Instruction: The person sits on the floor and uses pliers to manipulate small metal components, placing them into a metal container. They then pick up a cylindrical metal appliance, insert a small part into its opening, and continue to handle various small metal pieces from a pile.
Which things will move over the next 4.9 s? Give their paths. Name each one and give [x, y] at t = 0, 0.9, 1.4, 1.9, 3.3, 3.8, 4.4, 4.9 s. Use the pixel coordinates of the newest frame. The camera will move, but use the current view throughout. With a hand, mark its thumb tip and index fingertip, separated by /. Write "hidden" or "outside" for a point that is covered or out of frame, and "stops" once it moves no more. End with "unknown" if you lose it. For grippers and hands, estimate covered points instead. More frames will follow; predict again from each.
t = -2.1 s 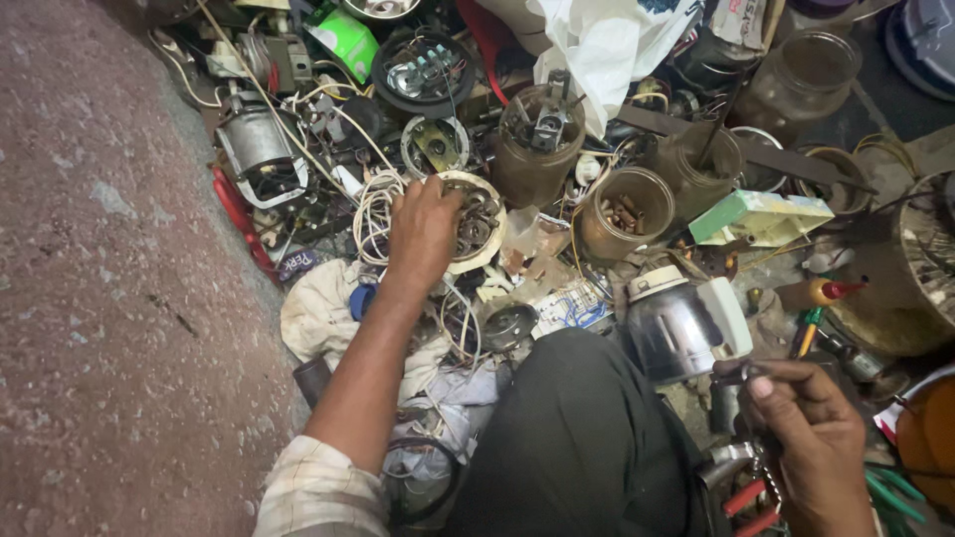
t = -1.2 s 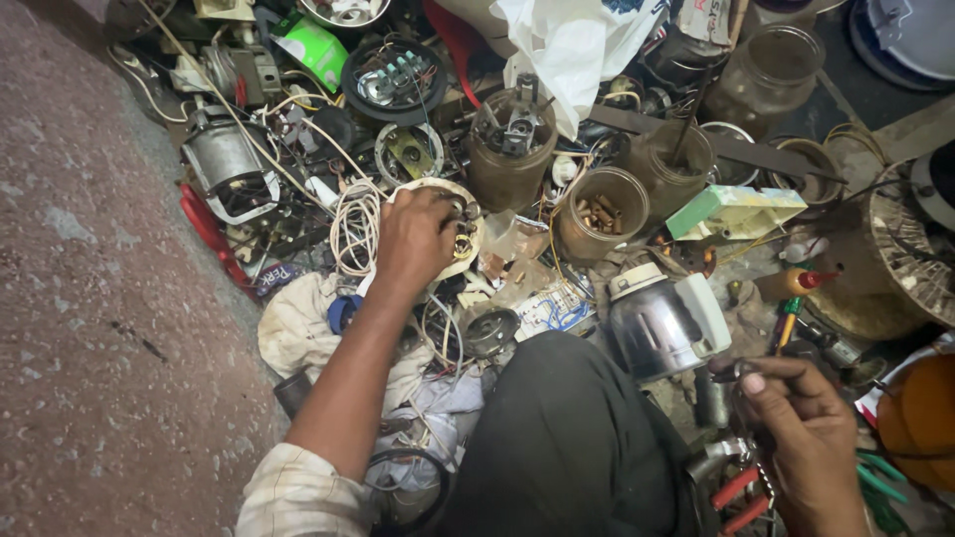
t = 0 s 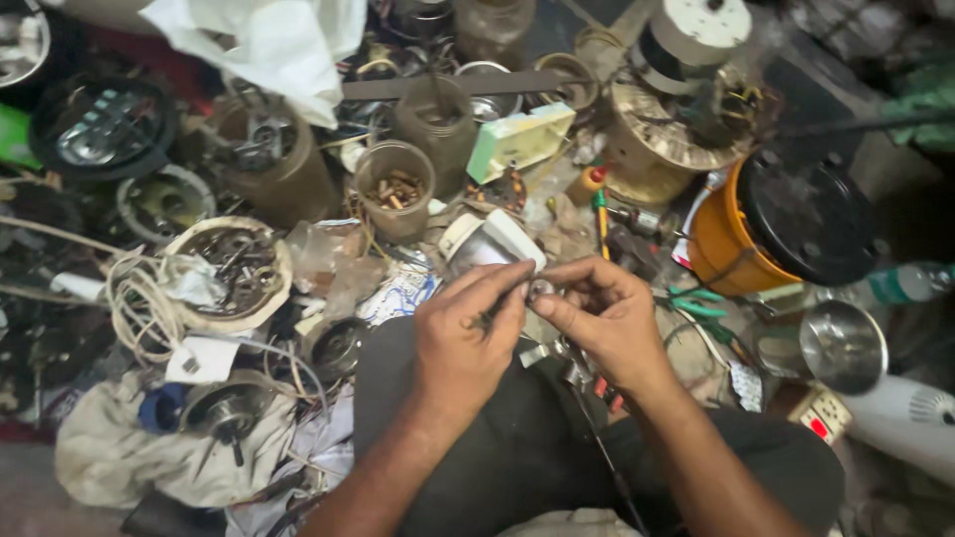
metal mixer blade assembly with shaft: [540, 288] [606, 313] [613, 311] [609, 317] [605, 305] [571, 308] [607, 307] [619, 323]
left hand: [517, 291]/[526, 261] [518, 304]/[516, 273] [229, 272]/[218, 263] [311, 252]/[307, 239] [259, 287]/[260, 260] [569, 335]/[559, 284] [591, 320]/[594, 295] [603, 332]/[613, 307]
right hand: [546, 305]/[547, 283] [607, 327]/[605, 310] [621, 321]/[620, 304] [624, 337]/[622, 309] [615, 326]/[614, 290] [585, 329]/[582, 299] [719, 263]/[686, 268] [666, 246]/[647, 254]

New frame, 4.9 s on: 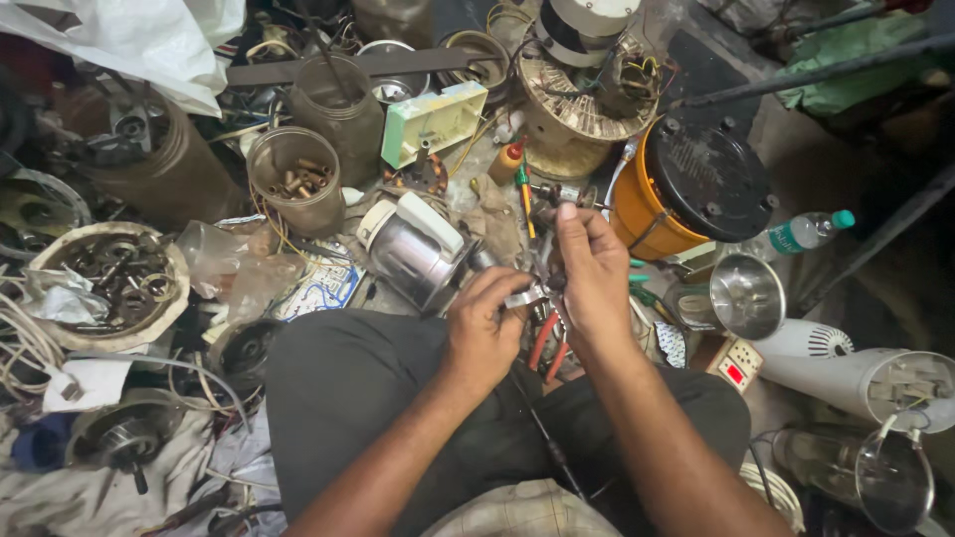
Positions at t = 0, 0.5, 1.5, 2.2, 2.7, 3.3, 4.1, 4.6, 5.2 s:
metal mixer blade assembly with shaft: [533, 294] [550, 290] [554, 272] [592, 233] [576, 220] [574, 225] [568, 221] [553, 238] [515, 208]
left hand: [520, 304]/[526, 279] [534, 305]/[537, 286] [545, 284]/[543, 279] [572, 240]/[573, 222] [560, 222]/[558, 212] [559, 221]/[552, 220] [552, 226]/[557, 200] [544, 220]/[559, 215] [504, 185]/[520, 185]
right hand: [569, 213]/[554, 223] [589, 217]/[561, 231] [585, 254]/[582, 258] [621, 217]/[604, 225] [591, 216]/[592, 203] [592, 220]/[592, 233] [584, 221]/[585, 229] [566, 236]/[566, 250] [573, 299]/[589, 288]

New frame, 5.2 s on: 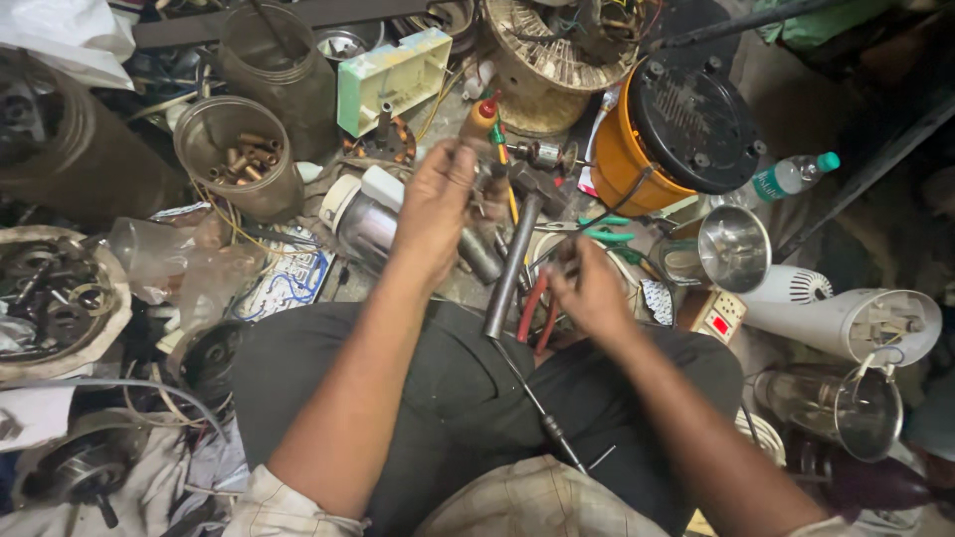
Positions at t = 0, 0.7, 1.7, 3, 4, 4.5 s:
metal mixer blade assembly with shaft: [480, 179] [514, 168] [524, 155] [505, 190] [506, 193] [511, 198]
red-handled pliers: [540, 303] [561, 283] [555, 260] [542, 261] [552, 264] [553, 266]
left hand: [467, 155]/[485, 153] [505, 179]/[505, 159] [510, 228]/[507, 165] [518, 206]/[496, 176] [498, 209]/[502, 184] [510, 213]/[505, 181]
right hand: [549, 269]/[565, 255] [558, 333]/[541, 291] [552, 323]/[531, 274] [539, 327]/[521, 284] [561, 334]/[530, 279] [555, 338]/[537, 303]

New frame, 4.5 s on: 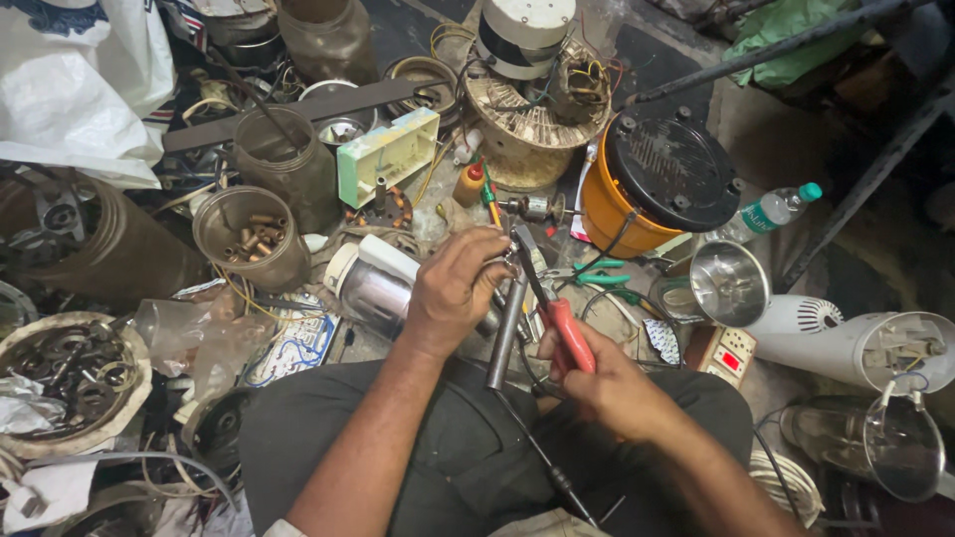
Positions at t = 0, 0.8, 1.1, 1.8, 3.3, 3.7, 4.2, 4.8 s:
steel mixer jar with white handle: [376, 286] [376, 286] [376, 286] [376, 286] [531, 295] [503, 299] [464, 289] [419, 274]
metal mixer blade assembly with shaft: [510, 254] [506, 253] [467, 234] [581, 311] [496, 286] [470, 299] [448, 292] [419, 284]
red-handled pliers: [558, 313] [556, 314] [579, 315] [551, 380] stops
left hand: [509, 268]/[501, 240] [510, 262]/[499, 241] [475, 238]/[469, 218] [560, 315]/[572, 297] [447, 322]/[448, 278] [435, 319]/[428, 283] [412, 306]/[393, 278] [360, 260]/[374, 226]
right hand: [565, 384]/[545, 350] [562, 385]/[542, 355] [586, 372]/[554, 317] [607, 313]/[571, 317] [497, 295]/[490, 268] [467, 308]/[465, 297] [457, 285]/[453, 262] [467, 298]/[470, 272]

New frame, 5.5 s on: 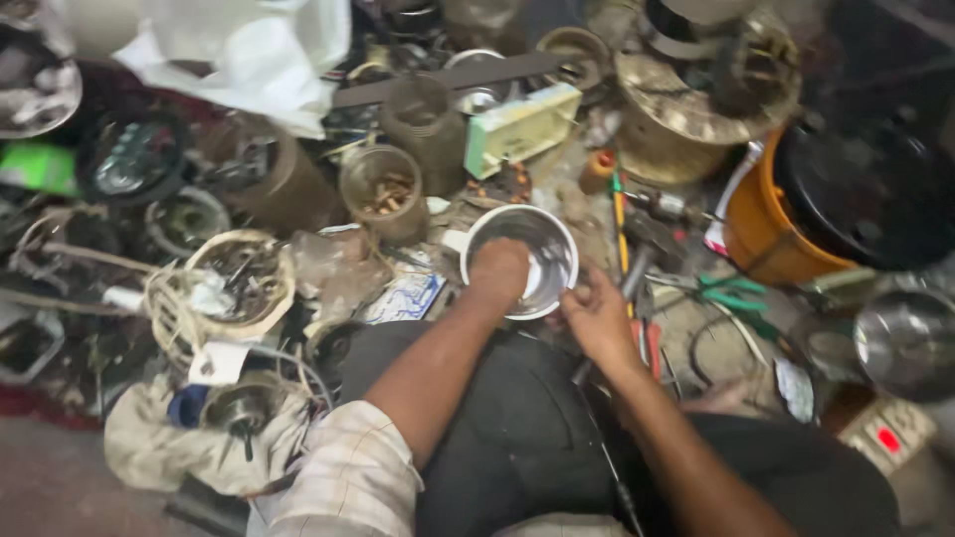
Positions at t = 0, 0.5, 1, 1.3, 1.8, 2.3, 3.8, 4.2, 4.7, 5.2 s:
metal mixer blade assembly with shaft: hidden hidden [532, 325] [490, 331] [509, 312] [514, 311] [513, 322] [509, 317] stops
left hand: [514, 260]/[513, 260] [521, 270]/[520, 264] [530, 359]/[517, 312] [460, 404]/[447, 378] [168, 289]/[184, 276] [180, 276]/[183, 270] [230, 359]/[233, 337] [209, 322]/[196, 319] [207, 311]/[197, 312] [107, 338]/[86, 313]
right hand: [557, 293]/[566, 259] [559, 291]/[566, 258] [573, 308]/[554, 292] [551, 299]/[537, 281] [536, 308]/[533, 288] [542, 304]/[536, 285] [544, 314]/[538, 297] [539, 310]/[531, 295] [541, 311]/[535, 294] [536, 320]/[534, 291]

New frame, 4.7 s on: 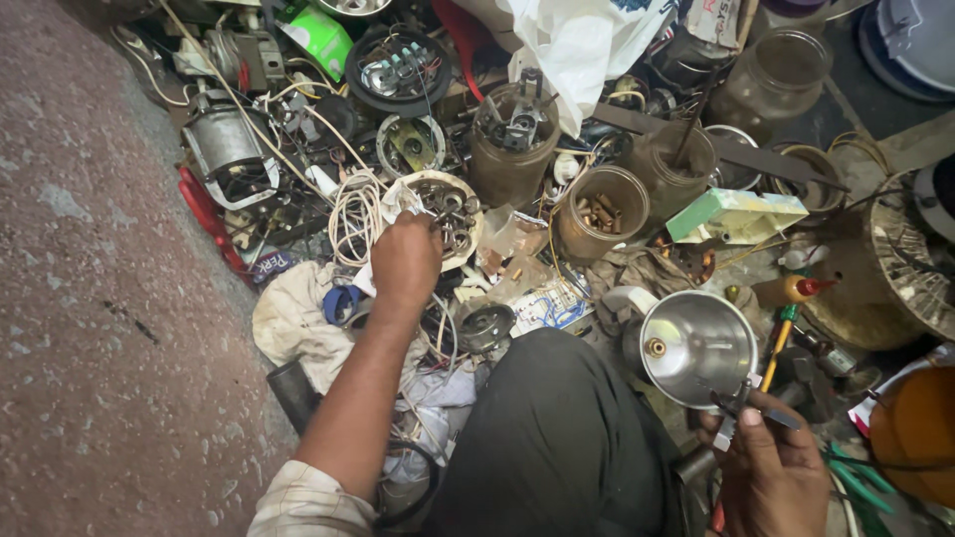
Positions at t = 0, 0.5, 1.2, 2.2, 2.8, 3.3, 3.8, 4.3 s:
metal mixer blade assembly with shaft: [734, 409] [745, 403] [722, 376] [813, 409] [865, 446] [902, 484] [881, 443] [785, 390]
left hand: [436, 234]/[427, 230] [405, 221]/[405, 193] [544, 271]/[548, 249] [775, 391]/[817, 378] [824, 418]/[840, 400] [853, 457]/[879, 443] [837, 438]/[869, 366] [795, 402]/[791, 363]
right hand: [751, 416]/[749, 396] [753, 425]/[756, 395] [738, 401]/[746, 375] [809, 428]/[825, 397] [874, 473]/[888, 449] [899, 497]/[915, 468] [888, 462]/[927, 431] [800, 428]/[812, 408]

